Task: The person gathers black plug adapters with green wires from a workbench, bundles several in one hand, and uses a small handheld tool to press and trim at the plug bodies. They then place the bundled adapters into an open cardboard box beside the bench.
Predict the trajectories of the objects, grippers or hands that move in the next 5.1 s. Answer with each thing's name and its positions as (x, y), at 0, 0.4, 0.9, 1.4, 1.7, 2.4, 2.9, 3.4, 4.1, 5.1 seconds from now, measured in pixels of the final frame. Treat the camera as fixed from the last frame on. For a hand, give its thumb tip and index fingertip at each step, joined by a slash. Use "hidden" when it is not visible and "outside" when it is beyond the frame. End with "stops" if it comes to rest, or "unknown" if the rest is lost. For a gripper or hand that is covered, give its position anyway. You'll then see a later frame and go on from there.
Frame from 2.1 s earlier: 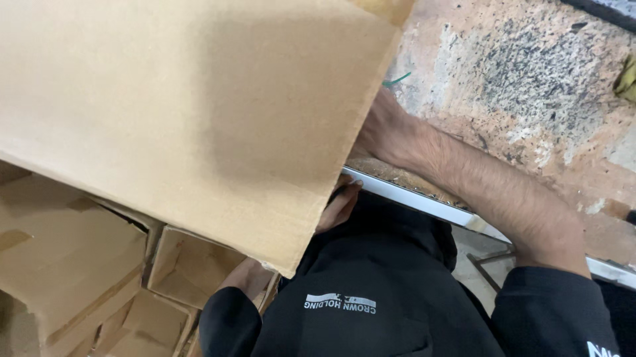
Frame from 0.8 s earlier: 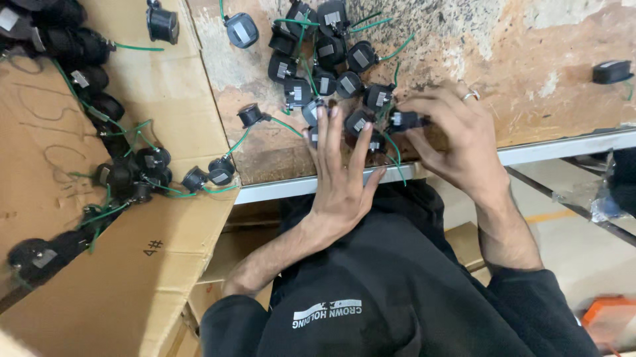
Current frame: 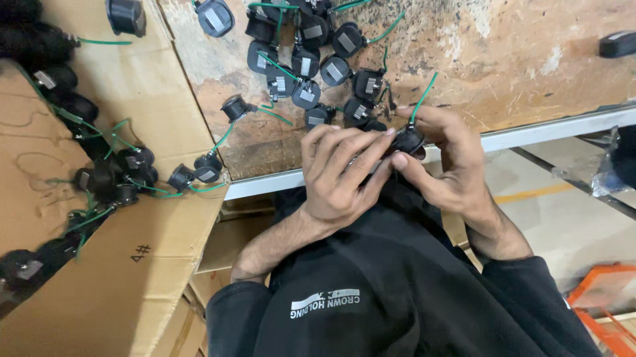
white glue tube with dark nozzle: hidden hidden hidden hidden (582, 99) (418, 174) (421, 158) (443, 138) hidden hidden
black adapter with green wire: (408, 141) (403, 137) (377, 153) (368, 187) (369, 151) (358, 135) (363, 124) (374, 127) (378, 136) (418, 153)
left hand: (393, 158)/(390, 134) (389, 153)/(384, 129) (372, 163)/(366, 139) (369, 196)/(362, 171) (364, 169)/(356, 132) (347, 143)/(356, 112) (348, 133)/(362, 105) (358, 133)/(369, 105) (371, 151)/(374, 114) (384, 149)/(382, 130)
right hand: (399, 158)/(412, 113) (393, 160)/(407, 105) (401, 156)/(408, 123) (570, 20)/(592, 2) (523, 96)/(553, 75) (413, 154)/(442, 143) (417, 142)/(443, 132) (429, 130)/(455, 116) (454, 143)/(451, 143) (404, 167)/(412, 133)

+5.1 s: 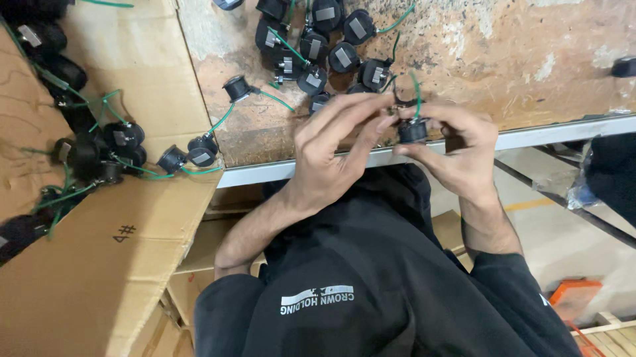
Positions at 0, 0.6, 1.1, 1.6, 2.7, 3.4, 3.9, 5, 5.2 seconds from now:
white glue tube with dark nozzle: hidden hidden hidden hidden outside (445, 100) (437, 110) (511, 137) (470, 157)
black adapter with green wire: (412, 129) (440, 122) (471, 132) (429, 136) hidden hidden hidden hidden hidden
black adapter with green wire: hidden hidden (384, 121) (391, 125) (385, 88) (383, 81) (383, 78) (386, 107) (388, 114)
left hand: (380, 122)/(380, 100) (363, 116)/(364, 79) (379, 138)/(379, 99) (386, 141)/(384, 98) (359, 90)/(391, 104) (358, 79)/(392, 87) (359, 79)/(386, 99) (391, 133)/(380, 88) (398, 136)/(380, 94)
right hand: (397, 147)/(407, 110) (412, 131)/(445, 104) (455, 170)/(487, 112) (386, 140)/(406, 112) outside (443, 102)/(459, 87) (439, 107)/(453, 94) (499, 152)/(520, 133) (462, 162)/(491, 155)

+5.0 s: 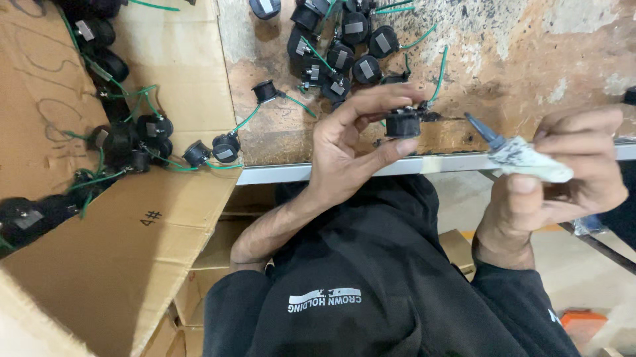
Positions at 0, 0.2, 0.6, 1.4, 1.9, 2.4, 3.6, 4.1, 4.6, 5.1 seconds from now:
white glue tube with dark nozzle: (522, 159) (482, 175) (477, 175) (496, 176) (458, 168) (540, 49) stops
black adapter with green wire: (402, 124) (405, 131) (407, 133) (405, 126) (403, 129) (427, 162) (431, 106) (468, 112) (463, 130) (458, 141)
black adapter with green wire: hidden hidden hidden hidden hidden hidden hidden hidden (389, 128) (454, 117)
left hand: (408, 148)/(401, 106) (415, 151)/(401, 112) (409, 152)/(405, 127) (405, 149)/(395, 110) (399, 143)/(392, 118) (415, 169)/(427, 147) (342, 106)/(331, 69) (355, 109)/(356, 102) (357, 112)/(361, 110) (389, 127)/(389, 108)
right hand: (509, 172)/(529, 156) (473, 179)/(501, 175) (464, 178)/(487, 173) (484, 181)/(505, 175) (454, 170)/(475, 166) (463, 132)/(473, 118) (432, 115)/(437, 83) (435, 120)/(458, 89) (421, 158)/(447, 111) (471, 130)/(447, 114)

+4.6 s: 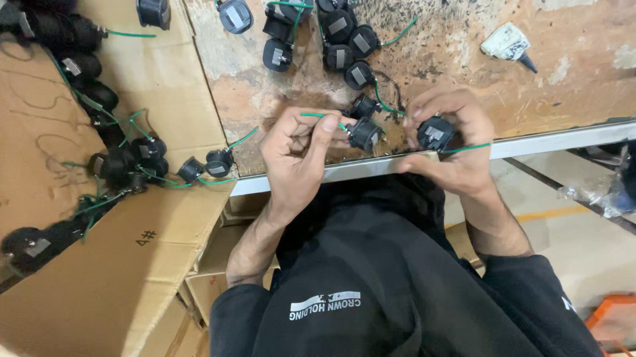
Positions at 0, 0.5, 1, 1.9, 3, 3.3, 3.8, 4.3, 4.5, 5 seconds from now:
black adapter with green wire: (435, 133) (438, 142) (452, 131) hidden hidden hidden hidden hidden hidden hidden
black adapter with green wire: (364, 134) (432, 117) (465, 109) hidden hidden hidden hidden hidden hidden hidden
bunch of black adapters with green wires: hidden hidden hidden (437, 138) (445, 152) (426, 161) (432, 146) (447, 145) (438, 141) (426, 139)
black adapter with green wire: (364, 106) (364, 106) (390, 110) (396, 125) (370, 149) (388, 154) (392, 138) (435, 139) (425, 130) hidden
black adapter with green wire: hidden (305, 124) (305, 124) (305, 124) (305, 124) (305, 124) (315, 128) (326, 132) (342, 130) (388, 134)
left hand: (329, 121)/(334, 118) (361, 134)/(357, 116) (380, 125)/(379, 113) (368, 134)/(373, 120) (373, 170)/(356, 130) (391, 169)/(378, 129) (370, 154)/(358, 122) (337, 135)/(327, 117) (350, 146)/(337, 113) (376, 151)/(378, 146)
right hand: (395, 165)/(418, 113) (450, 130)/(425, 113) (488, 132)/(454, 100) (394, 140)/(414, 111) (470, 133)/(442, 151) (416, 152)/(387, 136) (387, 155)/(404, 123) (442, 164)/(447, 116) (443, 158)/(433, 124) (401, 152)/(406, 119)

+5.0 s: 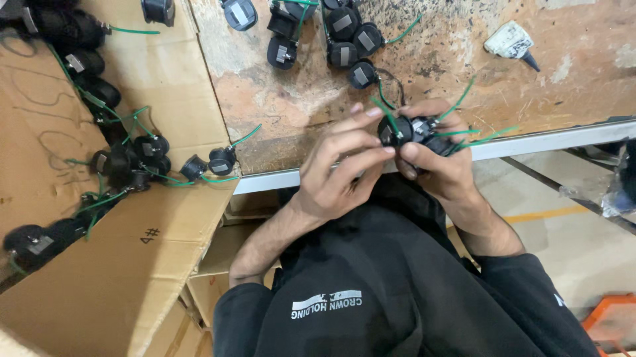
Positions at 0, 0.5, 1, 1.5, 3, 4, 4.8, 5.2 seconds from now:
bunch of black adapters with green wires: (431, 137) (450, 134) (469, 147) (434, 136) (437, 128) (450, 133) (434, 131) (439, 127)
black adapter with green wire: (396, 131) (442, 123) (476, 131) hidden hidden hidden hidden hidden
black adapter with green wire: (363, 74) (361, 78) (347, 99) (379, 115) hidden hidden hidden hidden
black adapter with green wire: (342, 55) (342, 55) (342, 55) (342, 55) (382, 108) (430, 82) hidden hidden
black adapter with green wire: (368, 39) (368, 39) (368, 39) (368, 39) (368, 39) (382, 39) (394, 83) (396, 85)
left hand: (382, 148)/(385, 143) (347, 122)/(370, 68) (359, 114)/(342, 76) (379, 132)/(373, 95) (389, 118)/(378, 83) (380, 69)/(413, 24) (395, 96)/(411, 57) (403, 103)/(402, 78)
right hand: (407, 149)/(411, 117) (458, 137)/(454, 109) (502, 152)/(468, 108) (447, 139)/(427, 114) (476, 97)/(439, 97) (491, 99)/(456, 97) (481, 96)/(436, 89) (486, 92)/(447, 89)

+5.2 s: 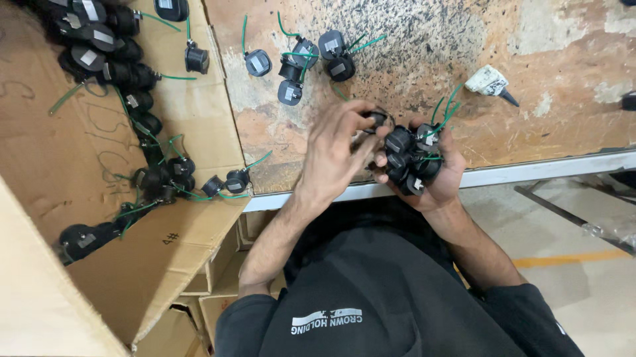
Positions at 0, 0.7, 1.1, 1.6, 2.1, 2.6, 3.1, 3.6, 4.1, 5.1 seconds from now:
bunch of black adapters with green wires: (411, 157) (405, 151) (407, 148) (404, 149) (405, 148) (398, 145) stops
black adapter with green wire: (375, 121) (375, 140) hidden hidden hidden hidden hidden hidden hidden hidden
black adapter with green wire: (340, 67) (340, 67) (351, 91) (361, 112) (375, 135) (375, 128) (372, 128) (380, 124) (377, 128) (371, 123)
black adapter with green wire: (290, 93) (290, 93) (290, 93) (290, 93) (290, 93) (302, 95) (346, 136) (364, 154) (362, 160) (359, 156)
black adapter with green wire: (291, 71) (291, 71) (291, 71) (291, 71) (291, 71) (291, 71) (291, 71) (291, 71) (333, 110) (339, 125)
left hand: (375, 135)/(368, 114) (343, 121)/(357, 90) (344, 112)/(346, 82) (367, 127)/(352, 92) (364, 148)/(361, 115) (307, 109)/(292, 81) (345, 146)/(344, 117) (301, 94)/(291, 61) (345, 122)/(330, 92) (355, 138)/(338, 102)
right hand: (452, 127)/(414, 124) (446, 123)/(413, 112) (448, 120)/(416, 110) (447, 119)/(413, 109) (449, 117)/(402, 115) (448, 116)/(376, 112) (446, 118)/(386, 111) (452, 115)/(379, 111) (456, 115)/(380, 114) (450, 115)/(379, 109)

